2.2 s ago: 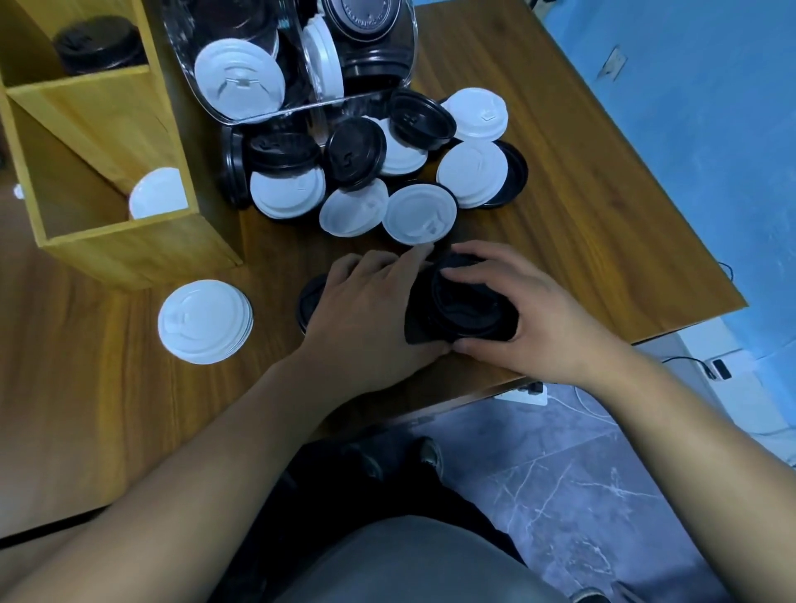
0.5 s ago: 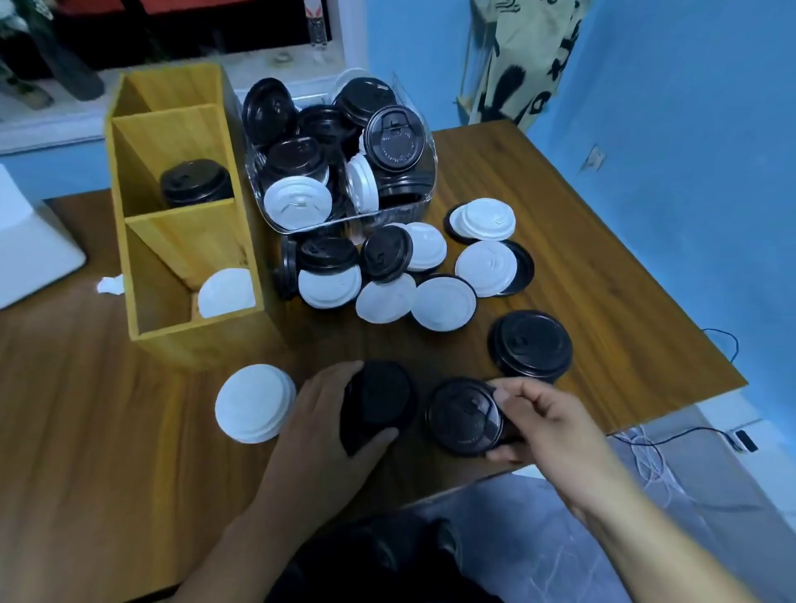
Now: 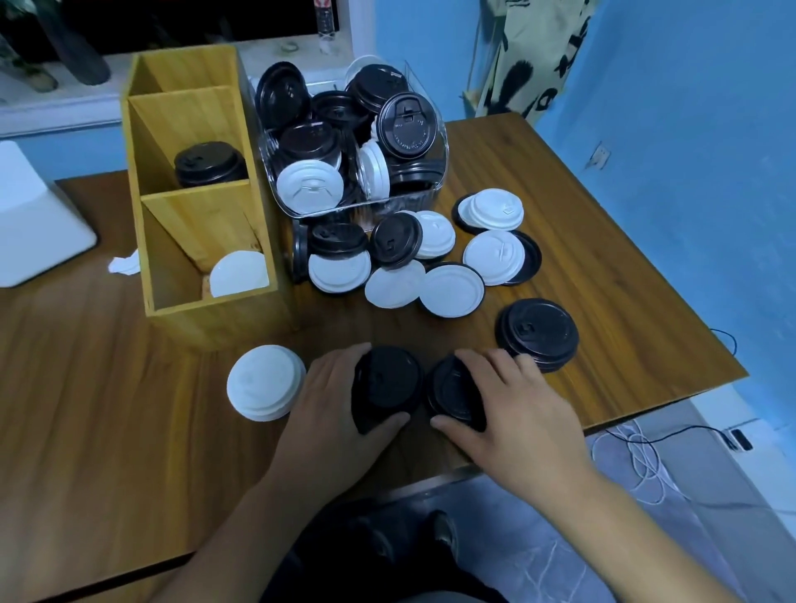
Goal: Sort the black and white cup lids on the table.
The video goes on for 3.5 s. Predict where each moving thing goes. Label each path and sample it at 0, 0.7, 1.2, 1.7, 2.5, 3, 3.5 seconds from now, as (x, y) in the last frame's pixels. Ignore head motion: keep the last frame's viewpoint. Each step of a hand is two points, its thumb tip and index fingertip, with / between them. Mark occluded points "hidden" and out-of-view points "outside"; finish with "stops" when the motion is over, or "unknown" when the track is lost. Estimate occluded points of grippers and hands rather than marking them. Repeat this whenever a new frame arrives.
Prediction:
stack of small black lids: (388, 383) (388, 386) (386, 398) (387, 395) (388, 385) (300, 388) (300, 388)
black cup lid: (458, 390) (470, 397) (386, 383) (383, 382) (389, 378) hidden hidden
stack of white lids: (266, 382) (266, 382) (266, 382) (266, 382) (266, 382) (266, 382) (288, 405)
white cup lid: (394, 283) (394, 283) (394, 283) (394, 283) (468, 365) (465, 379) (459, 404)
left hand: (407, 419)/(371, 349) (410, 423)/(368, 342) (406, 423)/(361, 337) (408, 424)/(373, 345) (413, 429)/(374, 342) (283, 414)/(222, 352) (303, 447)/(256, 370)
right hand: (436, 419)/(459, 355) (461, 437)/(461, 368) (394, 423)/(367, 367) (395, 387)/(389, 346) (487, 366)/(493, 361) (477, 418)/(480, 367) (450, 449)/(440, 360)

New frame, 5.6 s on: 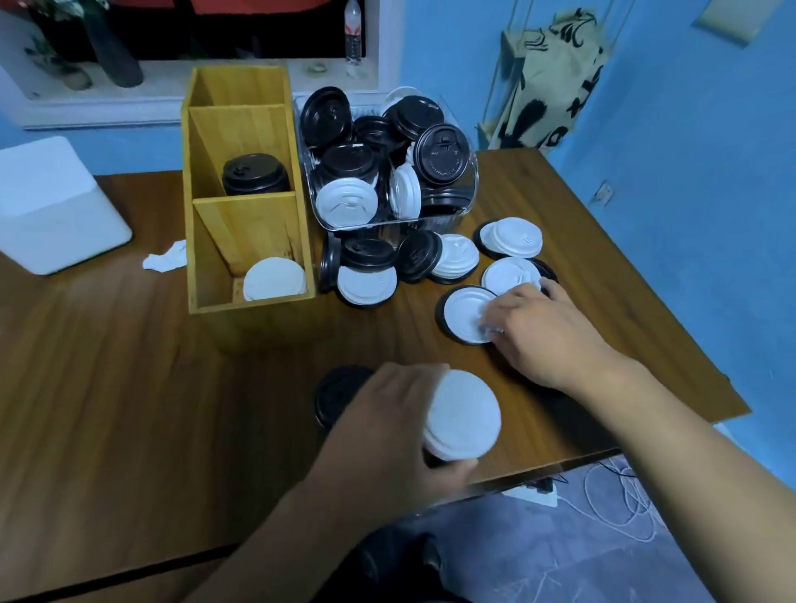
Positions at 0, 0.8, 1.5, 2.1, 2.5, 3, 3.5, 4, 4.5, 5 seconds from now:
stack of white lids: (459, 415) (446, 419) (446, 420) (445, 418) (445, 418) (446, 415) (441, 419) (446, 415) stops
white cup lid: (471, 315) (458, 324) (446, 332) (442, 330) (448, 346) (458, 350) (441, 410) hidden hidden hidden
black cup lid: (442, 316) (454, 322) (454, 299) (503, 280) (503, 280) (503, 280) (503, 280) (496, 287) (447, 340) (443, 344)
left hand: (470, 461)/(442, 375) (460, 463)/(435, 380) (462, 464)/(434, 379) (464, 466)/(429, 373) (461, 465)/(429, 372) (457, 460)/(423, 369) (456, 463)/(417, 369) (461, 460)/(431, 377) stops
right hand: (494, 329)/(485, 329) (485, 301)/(476, 304) (441, 316)/(447, 263) (471, 336)/(412, 316) (448, 361)/(426, 300) (447, 384)/(458, 330) (425, 457)/(431, 393) (480, 314)/(484, 255) (423, 358)/(445, 318) (476, 363)/(418, 318)

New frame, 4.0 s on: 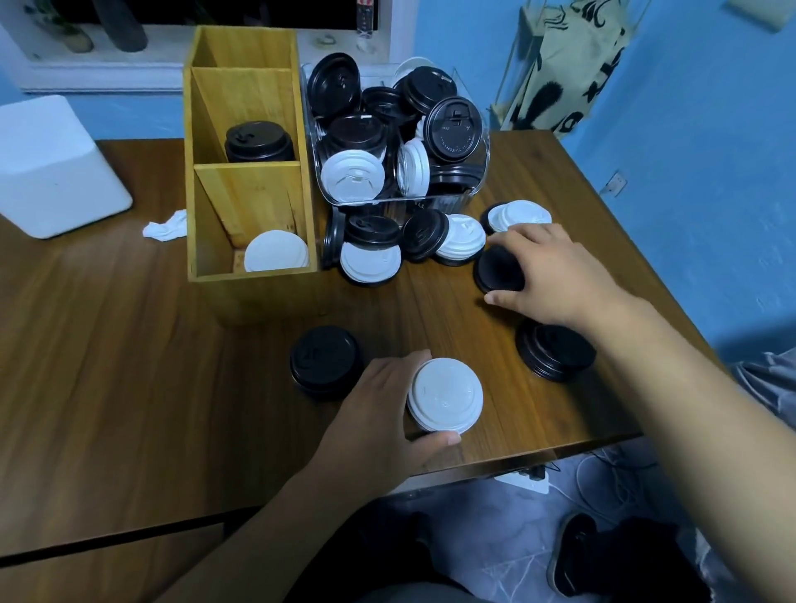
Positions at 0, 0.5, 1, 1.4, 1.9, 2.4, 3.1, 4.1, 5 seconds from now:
stack of white lids: (445, 395) (445, 396) (444, 395) (444, 395) (468, 364) (473, 358) (471, 353) (465, 352) (456, 360)
black cup lid: (502, 270) (450, 321) (445, 325) (463, 292) (575, 319) (550, 333) hidden hidden hidden
white cup lid: (519, 259) (519, 259) (519, 259) (519, 259) (519, 259) (519, 259) (519, 259) (476, 295) (459, 344)
left hand: (458, 441)/(432, 358) (457, 441)/(431, 357) (458, 442)/(432, 358) (457, 440)/(429, 357) (483, 404)/(451, 335) (488, 397)/(456, 329) (492, 390)/(455, 322) (486, 390)/(447, 322) (479, 390)/(431, 311)
right hand: (485, 297)/(491, 237) (425, 338)/(448, 299) (478, 345)/(421, 298) (448, 316)/(460, 269) (548, 324)/(576, 304) (529, 338)/(541, 294) (535, 270)/(528, 231) (476, 314)/(439, 269) (456, 382)/(434, 334)

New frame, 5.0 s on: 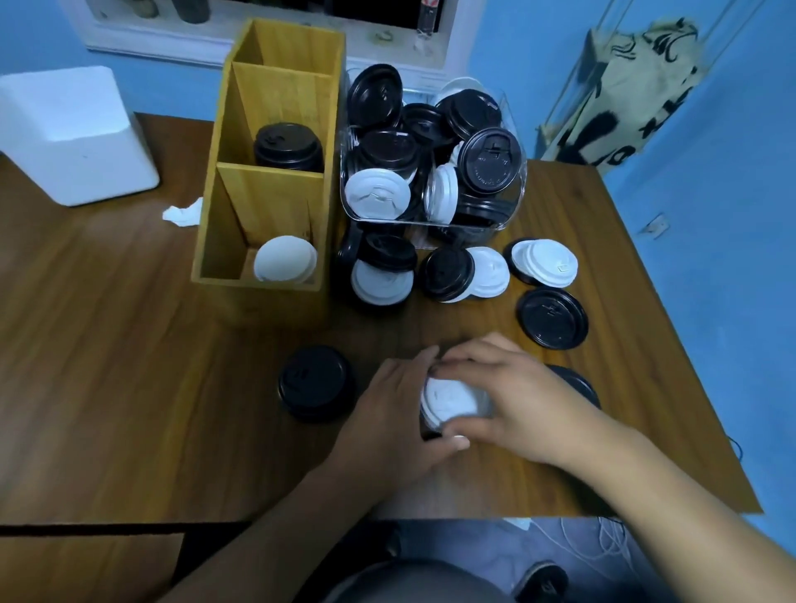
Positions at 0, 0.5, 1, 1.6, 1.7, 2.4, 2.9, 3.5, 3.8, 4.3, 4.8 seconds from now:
stack of white lids: (448, 405) (456, 398) (482, 385) (492, 378) (491, 377) (481, 380) (480, 379) (480, 379) (480, 378) (481, 378) (476, 384)
black cup lid: (552, 318) (549, 312) (579, 324) (586, 350) (579, 348) (547, 404) hidden hidden hidden hidden hidden
white cup lid: (551, 262) (551, 262) (551, 262) (551, 262) (551, 262) (551, 262) (551, 266) (595, 338) (596, 353) (590, 338) (476, 377)
left hand: (466, 442)/(432, 347) (471, 439)/(444, 362) (496, 422)/(466, 348) (510, 413)/(477, 344) (510, 412)/(475, 344) (491, 417)/(465, 350) (493, 416)/(466, 350) (494, 415)/(469, 348) (493, 415)/(465, 348) (497, 415)/(459, 343) (501, 417)/(452, 334)
right hand: (442, 433)/(431, 374) (519, 329)/(511, 315) (621, 338)/(613, 350) (601, 377)/(606, 321) (585, 375)/(588, 315) (549, 429)/(547, 372) (561, 301)/(576, 249) (574, 350)/(614, 306) (608, 381)/(583, 318) (588, 357)/(597, 302) (476, 402)/(465, 329)

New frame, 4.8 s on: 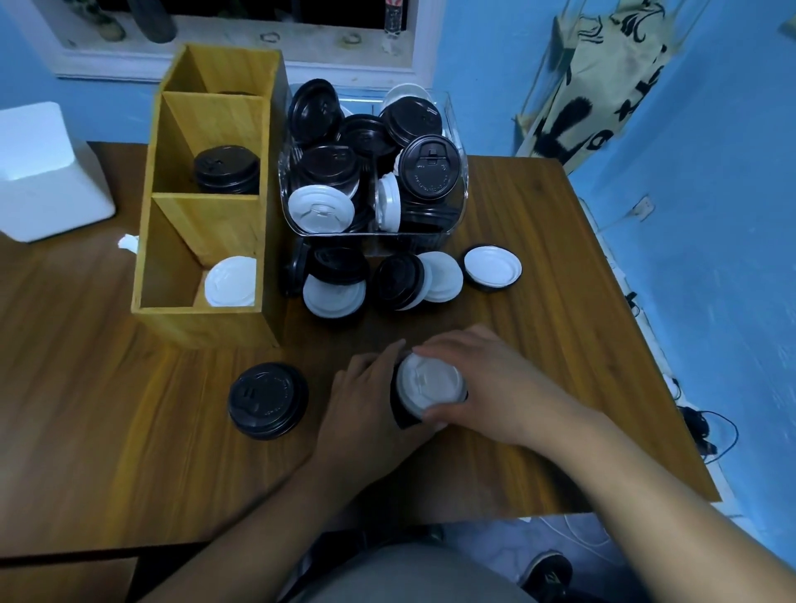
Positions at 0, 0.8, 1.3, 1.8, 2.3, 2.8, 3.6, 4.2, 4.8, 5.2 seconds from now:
white cup lid: (493, 266) (486, 263) (498, 290) (516, 328) (516, 328) (516, 328) (516, 328) (509, 328) (449, 357) (418, 377)
black cup lid: (488, 286) (479, 284) (518, 314) (518, 313) (584, 395) (578, 386) (501, 393) hidden hidden hidden
left hand: (448, 422)/(403, 342) (448, 422)/(414, 354) (449, 421)/(413, 353) (450, 421)/(414, 352) (448, 422)/(414, 354) (449, 421)/(414, 353) (447, 423)/(416, 355) (448, 421)/(415, 353) (446, 421)/(406, 345) (446, 422)/(407, 346)
right hand: (422, 409)/(411, 337) (488, 295)/(488, 281) (545, 325)/(541, 344) (514, 340)/(500, 280) (558, 406)/(593, 351) (559, 421)/(567, 344) (485, 405)/(486, 354) (519, 354)/(485, 308) (427, 374)/(447, 329) (398, 399)/(426, 351)

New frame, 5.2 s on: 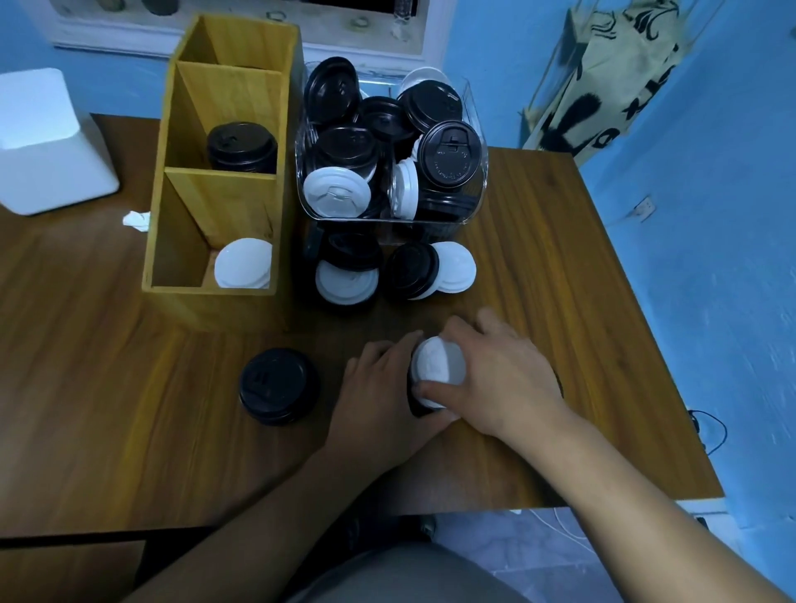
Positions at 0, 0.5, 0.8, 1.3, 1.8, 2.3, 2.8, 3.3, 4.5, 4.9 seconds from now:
stack of small black lids: (279, 385) (279, 385) (279, 385) (279, 385) (275, 388) (286, 387) (342, 390) (348, 396) (348, 388) (346, 388)
stack of white lids: (434, 378) (443, 372) (442, 371) (439, 375) (418, 372) stops
black cup lid: (412, 270) (412, 270) (409, 267) (418, 270) (349, 428) (354, 432) (354, 385) (350, 385) stops
left hand: (460, 412)/(420, 335) (461, 412)/(427, 342) (461, 411)/(427, 340) (460, 421)/(415, 326) (275, 429)/(247, 336) (294, 431)/(278, 351) (359, 434)/(333, 335) (365, 433)/(340, 340) (352, 419)/(332, 328) (361, 423)/(346, 358)
right hand: (413, 388)/(441, 341) (423, 287)/(434, 242) (394, 288)/(400, 235) (403, 292)/(415, 240) (337, 467)/(351, 410) (366, 480)/(342, 405) (327, 423)/(356, 351) (308, 420)/(338, 352) (311, 409)/(344, 350) (306, 415)/(352, 358)

